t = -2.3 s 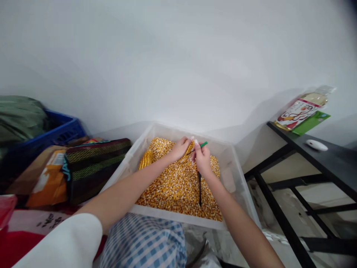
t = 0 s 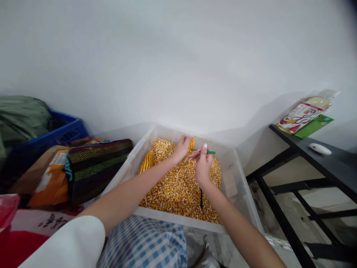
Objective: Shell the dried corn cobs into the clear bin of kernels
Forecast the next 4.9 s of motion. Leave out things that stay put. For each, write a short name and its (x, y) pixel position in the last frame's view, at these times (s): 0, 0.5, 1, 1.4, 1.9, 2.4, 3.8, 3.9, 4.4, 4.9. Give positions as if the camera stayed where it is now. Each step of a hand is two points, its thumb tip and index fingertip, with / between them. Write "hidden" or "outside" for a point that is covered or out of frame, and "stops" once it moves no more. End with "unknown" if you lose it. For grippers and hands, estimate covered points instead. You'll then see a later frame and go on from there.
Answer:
dried yellow corn cob: (190, 147) (191, 146) (191, 148) (192, 150) (189, 149) (190, 151) stops
left hand: (190, 136)/(190, 142) (197, 140)/(194, 143) (192, 136)/(191, 142) (196, 140)/(193, 145) (192, 136)/(191, 143) (194, 139)/(192, 146) (196, 144)/(193, 150) stops
right hand: (207, 148)/(199, 152) (205, 142)/(200, 150) (205, 142)/(200, 149) (202, 142)/(198, 151) (211, 142)/(203, 148) (205, 145)/(199, 152) (209, 142)/(203, 150) (209, 142)/(203, 150) (211, 141)/(204, 149) (206, 141)/(202, 149)

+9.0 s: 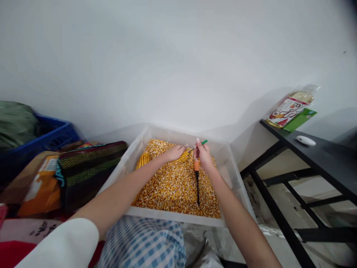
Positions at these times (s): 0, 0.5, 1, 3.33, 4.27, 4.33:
dried yellow corn cob: (183, 156) (182, 157) hidden (176, 147) (179, 150) (180, 151)
small green-handled screwdriver: (199, 145) (192, 149) hidden hidden hidden hidden
right hand: (198, 140)/(196, 148) (188, 147)/(190, 157) unknown

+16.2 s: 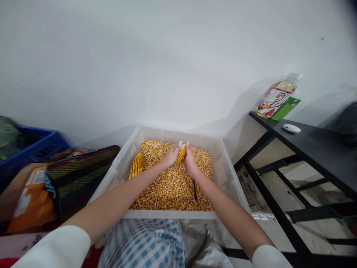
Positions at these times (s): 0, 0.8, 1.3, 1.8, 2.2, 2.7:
dried yellow corn cob: (181, 155) (179, 154) (184, 154) (185, 153) (183, 153) (189, 153)
left hand: (181, 144)/(185, 147) (181, 142)/(185, 147) (188, 150)/(188, 148) (187, 146)/(188, 145) (181, 141)/(186, 146) (191, 149)/(189, 147)
right hand: (187, 144)/(182, 145) (184, 143)/(179, 144) (191, 140)/(185, 146) (188, 141)/(185, 141) (183, 145)/(183, 143) (192, 139)/(191, 142)

